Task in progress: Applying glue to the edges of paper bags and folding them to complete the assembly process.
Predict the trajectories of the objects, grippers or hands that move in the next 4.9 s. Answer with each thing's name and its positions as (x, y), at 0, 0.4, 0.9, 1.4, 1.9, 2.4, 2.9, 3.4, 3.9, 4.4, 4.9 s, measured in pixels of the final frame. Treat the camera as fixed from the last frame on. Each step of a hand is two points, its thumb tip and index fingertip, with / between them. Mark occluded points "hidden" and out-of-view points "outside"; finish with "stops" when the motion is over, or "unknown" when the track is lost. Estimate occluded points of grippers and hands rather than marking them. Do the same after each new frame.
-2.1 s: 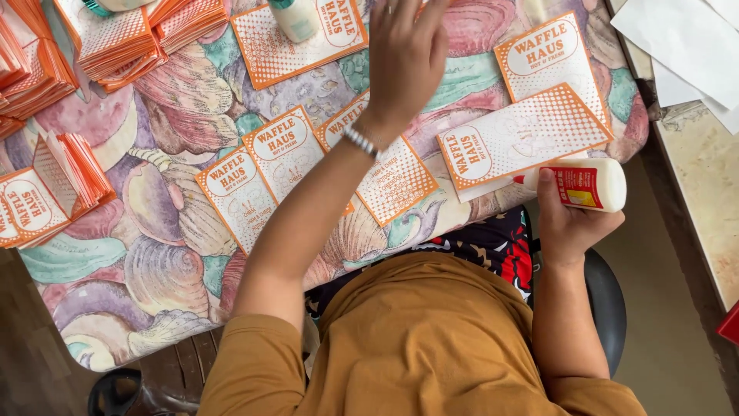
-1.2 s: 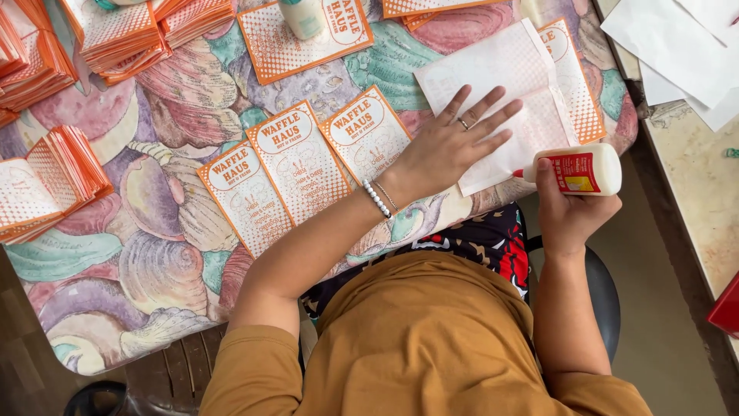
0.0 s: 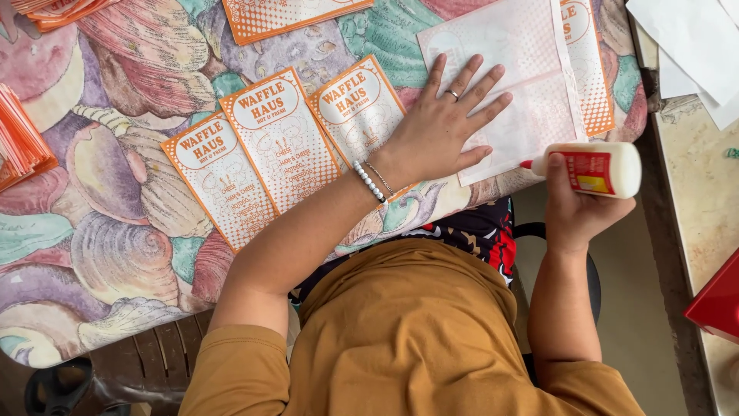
white glue bottle with red label and tip: (589, 169) (626, 157) (638, 151) (645, 155) (634, 154) (660, 147) (674, 141) outside (732, 171) outside outside
left hand: (491, 152)/(511, 96) (490, 151)/(510, 97) (489, 151)/(509, 97) (488, 152)/(509, 97) (490, 152)/(511, 97) (493, 151)/(512, 96) (487, 148)/(505, 92) (491, 119)/(495, 7) (496, 99)/(482, 5) (495, 96)/(478, 32) (487, 152)/(486, 139)
right hand: (562, 150)/(575, 162) (596, 137)/(602, 145) (607, 131)/(616, 140) (616, 133)/(628, 141) (607, 132)/(616, 144) (636, 124)/(647, 138) (644, 122)/(646, 135) (713, 137)/outside (738, 152)/outside outside (505, 53)/(501, 9)

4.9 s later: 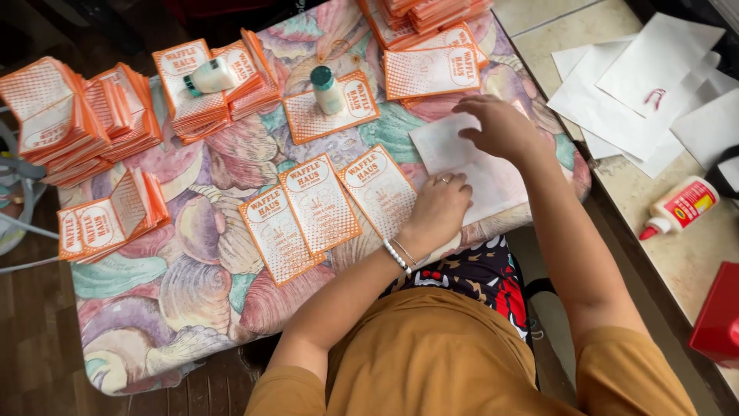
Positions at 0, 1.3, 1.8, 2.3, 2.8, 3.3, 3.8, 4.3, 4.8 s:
orange and white Waffle Haus paper bag: (479, 164) (529, 201) (498, 234) (503, 249) (494, 245) (453, 226) (426, 231) (421, 221) (443, 211)
left hand: (470, 203)/(468, 194) (509, 199)/(504, 190) (486, 213)/(485, 206) (478, 229)/(477, 222) (467, 225)/(469, 218) (442, 217)/(446, 211) (416, 205)/(419, 206) (381, 197)/(386, 196) (390, 197)/(389, 192)
right hand: (465, 135)/(458, 111) (558, 220)/(586, 199) (528, 224)/(591, 189) (546, 238)/(610, 206) (539, 235)/(602, 201) (454, 211)/(465, 210) (451, 199)/(457, 206) (470, 193)/(472, 196) (487, 220)/(534, 136)

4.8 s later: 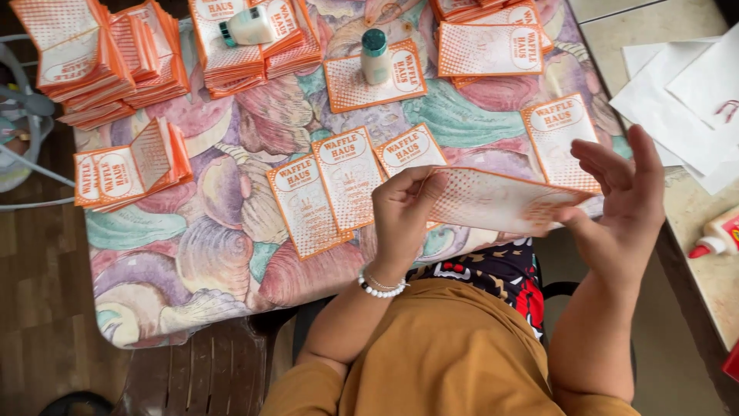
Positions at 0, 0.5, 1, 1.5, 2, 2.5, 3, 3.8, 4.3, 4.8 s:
orange and white Waffle Haus paper bag: (505, 202) (534, 221) (545, 219) (528, 215) (483, 226) (453, 210) (458, 205) (490, 220) (538, 180) (593, 156)
left hand: (445, 181)/(444, 175) (453, 189)/(452, 184) (456, 190)/(455, 190) (451, 188)/(449, 189) (470, 195)/(467, 197) (413, 172)/(410, 176) (414, 177)/(409, 179) (455, 195)/(456, 194) (446, 170)/(456, 166) (472, 216)/(460, 179)
right hand: (556, 218)/(630, 132) (566, 198)/(631, 156) (580, 204)/(652, 167) (578, 194)/(633, 164) (482, 193)/(485, 199) (644, 188)/(628, 195) (533, 194)/(585, 159) (522, 210)/(522, 210) (511, 222)/(523, 194) (608, 155)/(611, 136)

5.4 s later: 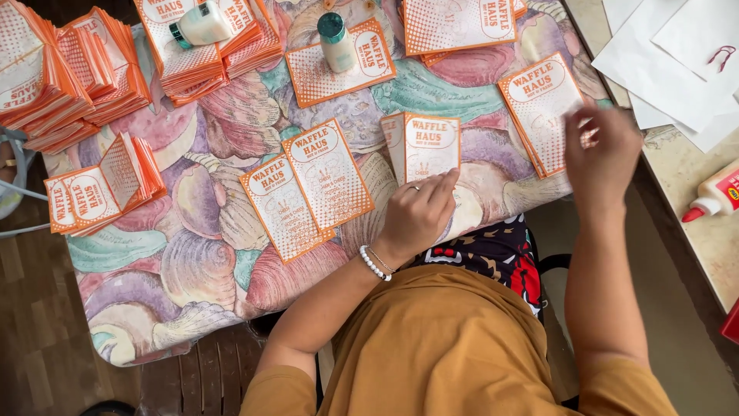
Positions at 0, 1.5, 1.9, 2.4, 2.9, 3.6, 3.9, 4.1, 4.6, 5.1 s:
white glue bottle with red label and tip: (718, 192) (718, 192) (718, 192) (718, 192) (636, 193) (457, 197) (422, 192) (397, 191) stops
orange and white Waffle Haus paper bag: (425, 150) (480, 131) (480, 139) (483, 144) (479, 142) (480, 141) (479, 137) (475, 134) stops
left hand: (451, 190)/(456, 169) (430, 179)/(415, 160) (478, 162)/(485, 137) (481, 187)/(497, 155) (480, 187)/(496, 155) (473, 183)/(490, 141) (446, 207)/(488, 164) (441, 196)/(489, 165) (441, 195)/(487, 168) (438, 192)/(485, 174)
right hand: (574, 117)/(575, 109) (544, 133)/(568, 95) (535, 140)/(548, 108) unknown

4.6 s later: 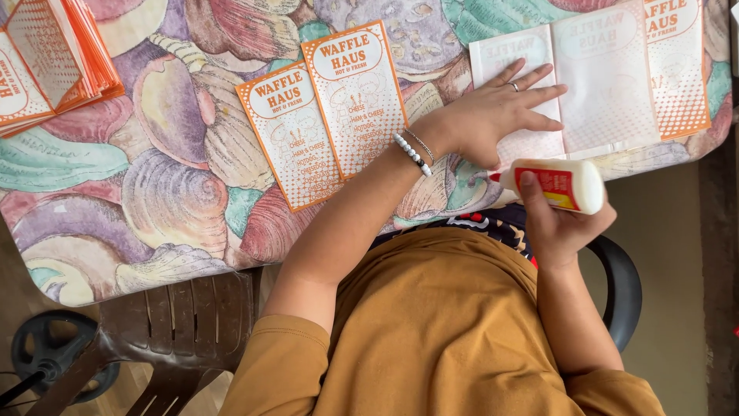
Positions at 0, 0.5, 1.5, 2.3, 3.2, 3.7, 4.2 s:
white glue bottle with red label and tip: (554, 185) (544, 182) (590, 174) (647, 165) outside outside outside
orange and white Waffle Haus paper bag: (563, 88) (561, 89) (563, 92) (564, 95) (562, 95) (495, 113) (525, 87)
left hand: (492, 153)/(561, 131) (490, 150)/(556, 137) (488, 150)/(549, 138) (485, 149)/(549, 137) (483, 157)/(549, 136) (492, 163)/(531, 137) (505, 148)/(529, 128)
right hand: (532, 168)/(551, 189) (527, 174)/(559, 194) (576, 162)/(608, 188) (614, 147)/(626, 168) (662, 158)/(690, 174) (734, 174)/outside (719, 172)/(721, 187)

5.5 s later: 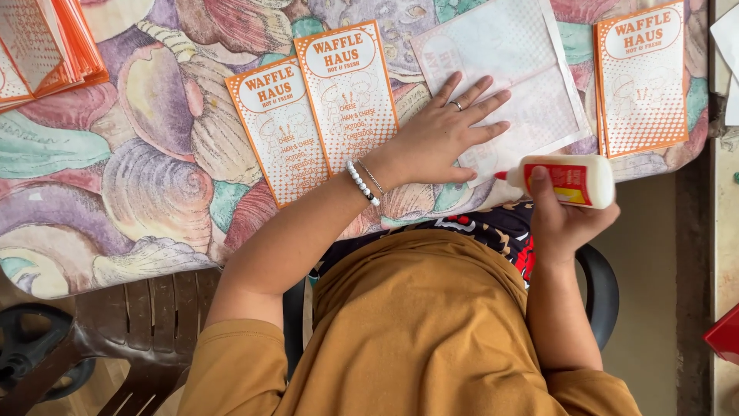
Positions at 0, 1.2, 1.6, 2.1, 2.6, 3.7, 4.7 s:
white glue bottle with red label and tip: (565, 181) (567, 182) (634, 160) (641, 158) (639, 160) (652, 155) hidden
left hand: (474, 175)/(507, 125) (473, 175)/(506, 126) (471, 175)/(506, 126) (471, 176)/(505, 126) (470, 176)/(505, 126) (469, 177)/(504, 126) (485, 87)/(476, 13)
right hand: (538, 166)/(556, 178) (550, 163)/(567, 169) (618, 141)/(639, 148) (625, 137)/(635, 147) (623, 139)/(636, 151) (641, 134)/(658, 142) unknown

